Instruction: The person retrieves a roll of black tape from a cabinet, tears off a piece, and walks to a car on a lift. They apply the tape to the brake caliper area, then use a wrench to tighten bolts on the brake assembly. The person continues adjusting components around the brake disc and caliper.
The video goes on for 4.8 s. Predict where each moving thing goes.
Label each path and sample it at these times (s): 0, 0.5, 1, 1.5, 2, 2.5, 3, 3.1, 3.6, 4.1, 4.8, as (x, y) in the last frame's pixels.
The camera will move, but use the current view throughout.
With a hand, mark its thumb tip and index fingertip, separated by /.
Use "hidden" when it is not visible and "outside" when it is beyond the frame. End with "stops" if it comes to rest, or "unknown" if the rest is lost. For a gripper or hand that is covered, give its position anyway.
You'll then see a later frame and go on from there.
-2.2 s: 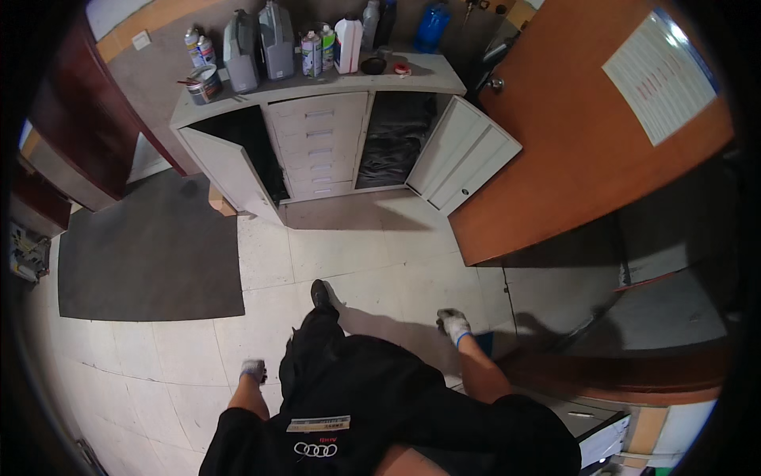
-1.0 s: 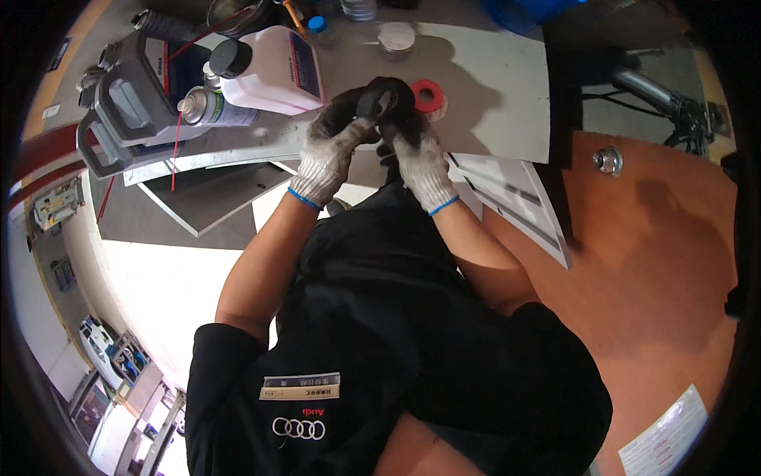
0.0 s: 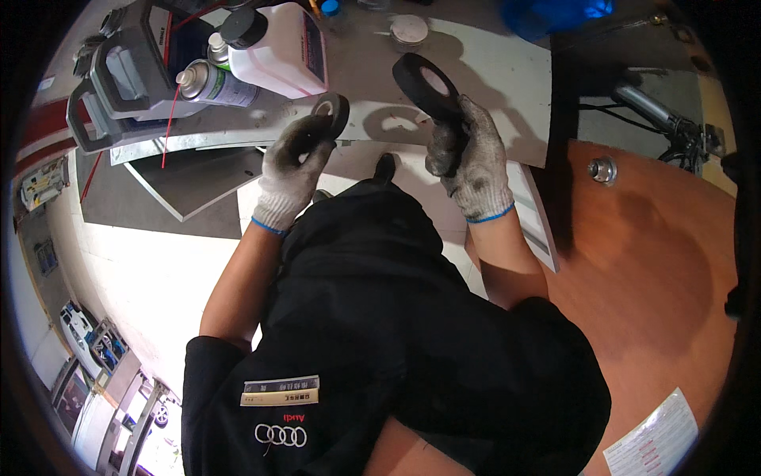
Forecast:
small black tape roll: (329, 117) (350, 81) (350, 81) (349, 79) (253, 271) (320, 418) (301, 456) (293, 458) (285, 469) (292, 472) outside
large black tape roll: (427, 87) (444, 132) (362, 200) (415, 72) (390, 61) (390, 61) (390, 61) (390, 61) hidden hidden hidden
left hand: (327, 140)/(325, 118) (399, 165)/(389, 131) (339, 172)/(341, 156) (348, 93)/(351, 72) (222, 271)/(258, 210) (321, 394)/(346, 374) (303, 440)/(317, 445) (297, 446)/(307, 451) (290, 460)/(296, 460) (297, 467)/(297, 459) (307, 475)/outside
right hand: (467, 98)/(445, 108) (478, 152)/(446, 158) (378, 207)/(372, 210) (419, 83)/(427, 93) (316, 237)/(323, 204) (329, 408)/(349, 393) (307, 448)/(313, 438) (302, 451)/(307, 440) (273, 462)/(283, 458) (285, 466)/(282, 463) (296, 470)/(295, 472)

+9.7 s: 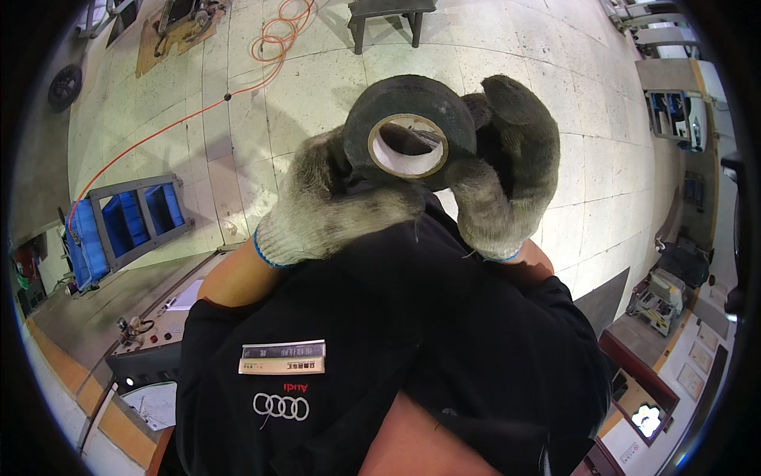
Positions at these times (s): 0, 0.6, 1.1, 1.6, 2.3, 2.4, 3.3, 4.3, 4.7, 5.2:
small black tape roll: (409, 133) (404, 136) (407, 161) (416, 183) (444, 169) (451, 176) (423, 129) (384, 114) (395, 79) (334, 3)
left hand: (411, 204)/(410, 141) (337, 133)/(420, 148) (371, 175)/(405, 143) (390, 203)/(409, 161) (392, 191)/(431, 135) (395, 184)/(436, 117) (386, 197)/(406, 127) (361, 147)/(383, 108) (376, 105)/(386, 76) (301, 1)/outside
right hand: (440, 184)/(497, 85) (437, 196)/(485, 95) (434, 225)/(492, 143) (471, 214)/(496, 142) (435, 214)/(488, 121) (426, 224)/(501, 115) (407, 173)/(477, 85) (424, 121)/(418, 108) (426, 83)/(426, 78) outside/(369, 0)

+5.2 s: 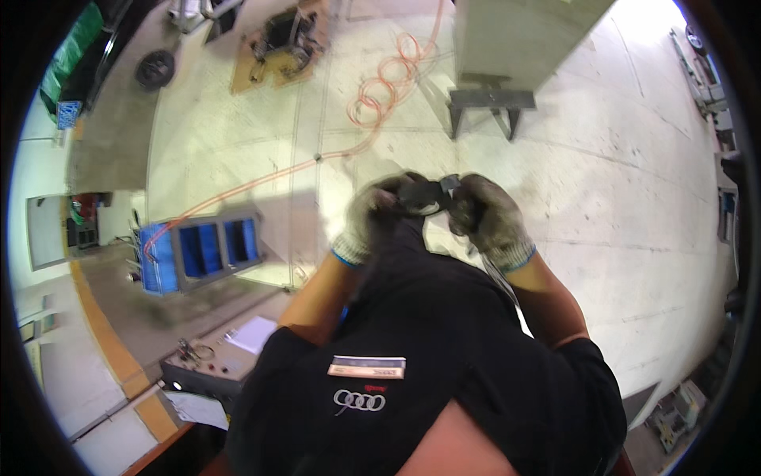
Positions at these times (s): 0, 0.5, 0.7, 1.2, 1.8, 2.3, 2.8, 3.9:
small black tape roll: (422, 196) (392, 60) (390, 22) outside outside hidden hidden hidden
left hand: (386, 196)/(419, 183) (389, 64)/(397, 56) (374, 28)/(381, 32) outside outside outside outside outside
right hand: (475, 175)/(461, 193) (406, 57)/(402, 54) (400, 10)/(395, 18) outside outside outside outside unknown

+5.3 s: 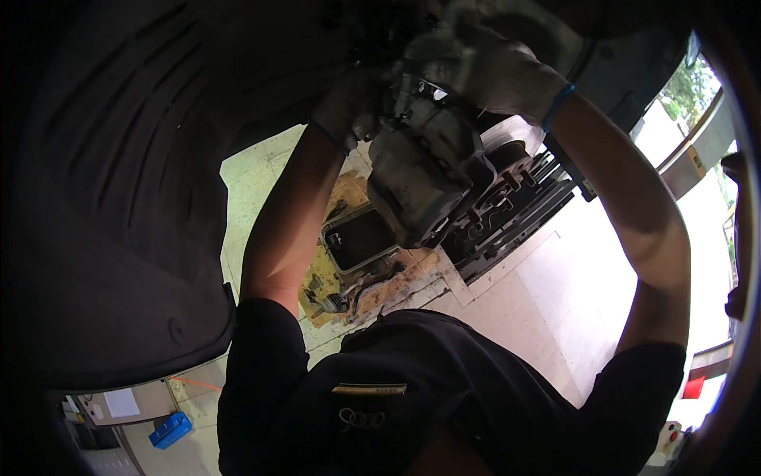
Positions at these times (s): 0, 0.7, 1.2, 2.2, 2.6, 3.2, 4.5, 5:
left hand: (395, 65)/(409, 70) (370, 67)/(389, 66) (384, 60)/(399, 63) (371, 70)/(377, 65) (380, 84)/(382, 72) (398, 110)/(424, 91) (374, 59)/(391, 61) (366, 67)/(380, 61)
right hand: (445, 73)/(433, 56) (447, 90)/(438, 76) (432, 56)/(441, 43) (443, 49)/(431, 50) (414, 45)/(410, 45) (421, 72)/(415, 54) (443, 71)/(437, 63) (397, 45)/(409, 34)

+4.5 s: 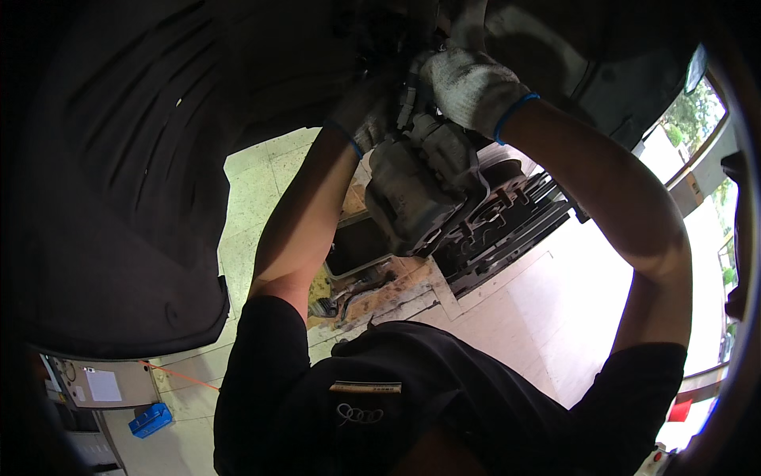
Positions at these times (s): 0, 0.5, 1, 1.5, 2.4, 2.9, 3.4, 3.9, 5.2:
left hand: (382, 70)/(399, 74) (375, 78)/(388, 74) (397, 89)/(392, 88) (377, 82)/(397, 92) (366, 62)/(380, 59) (359, 67)/(354, 43) (386, 87)/(410, 75) (401, 92)/(399, 84) (349, 77)/(322, 64)
right hand: (448, 88)/(442, 79) (406, 60)/(418, 49) (435, 97)/(431, 80) (444, 107)/(439, 90) (460, 86)/(475, 85) (437, 83)/(426, 58) (450, 82)/(443, 39) (446, 112)/(431, 78) (440, 81)/(428, 67)

